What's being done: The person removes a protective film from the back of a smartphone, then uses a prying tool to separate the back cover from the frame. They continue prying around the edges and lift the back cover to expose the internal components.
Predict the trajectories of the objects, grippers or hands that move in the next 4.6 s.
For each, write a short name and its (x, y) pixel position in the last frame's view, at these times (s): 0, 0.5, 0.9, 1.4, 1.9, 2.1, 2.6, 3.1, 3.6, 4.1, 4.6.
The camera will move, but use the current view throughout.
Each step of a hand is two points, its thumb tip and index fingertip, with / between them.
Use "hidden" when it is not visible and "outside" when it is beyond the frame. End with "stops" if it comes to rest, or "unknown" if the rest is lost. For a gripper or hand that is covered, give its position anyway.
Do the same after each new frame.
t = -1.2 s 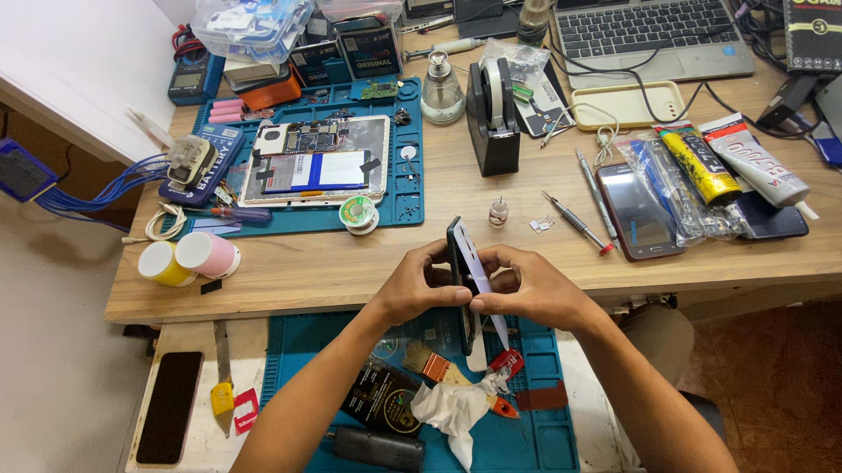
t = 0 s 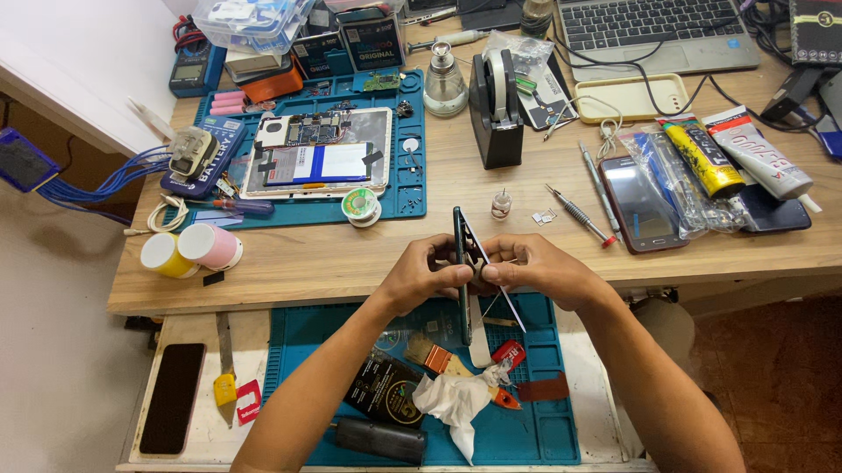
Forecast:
dark teal smartphone body: (462, 276) (463, 272) (464, 269) (465, 270) (462, 269) (463, 268) (463, 269) (479, 296) (482, 319) (479, 318) (471, 315)
lavender phone back cover with black inner side: (492, 272) (488, 270) (483, 262) (486, 277) (483, 271) (481, 271) (480, 270) (494, 297) (515, 319) (517, 319) (526, 316)
left hand: (474, 269)/(475, 249) (475, 266)/(472, 244) (479, 259)/(473, 243) (481, 261)/(474, 247) (475, 263)/(469, 249) (476, 263)/(468, 246) (476, 262)/(467, 245) (497, 310)/(487, 261) (503, 334)/(500, 278) (504, 304)/(502, 296) (483, 275)/(497, 259)
right hand: (481, 274)/(469, 259) (479, 276)/(484, 235) (489, 297)/(488, 300) (495, 351)/(528, 334) (504, 385)/(539, 381) (475, 417)/(513, 401) outside (524, 311)/(536, 242) (490, 307)/(484, 238) (499, 279)/(483, 243) (496, 254)/(488, 268)

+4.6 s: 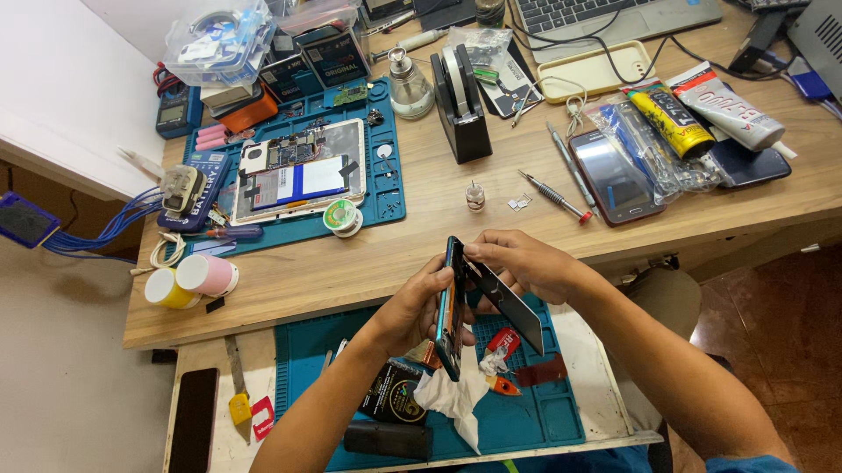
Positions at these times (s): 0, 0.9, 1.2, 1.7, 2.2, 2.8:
dark teal smartphone body: (450, 309) (443, 312) (440, 316) (429, 318) (420, 323) (416, 328)
lavender phone back cover with black inner side: (505, 304) (516, 293) (521, 291) (528, 282) (530, 278) (548, 284)
left hand: (453, 269)/(471, 252) (441, 267)/(480, 297) (439, 271)/(482, 300) (427, 276)/(475, 303) (418, 288)/(469, 312) (412, 286)/(473, 325)
right hand: (467, 247)/(465, 261) (455, 246)/(468, 272) (459, 252)/(470, 274) (464, 247)/(471, 276) (467, 247)/(468, 285) (493, 252)/(486, 295)

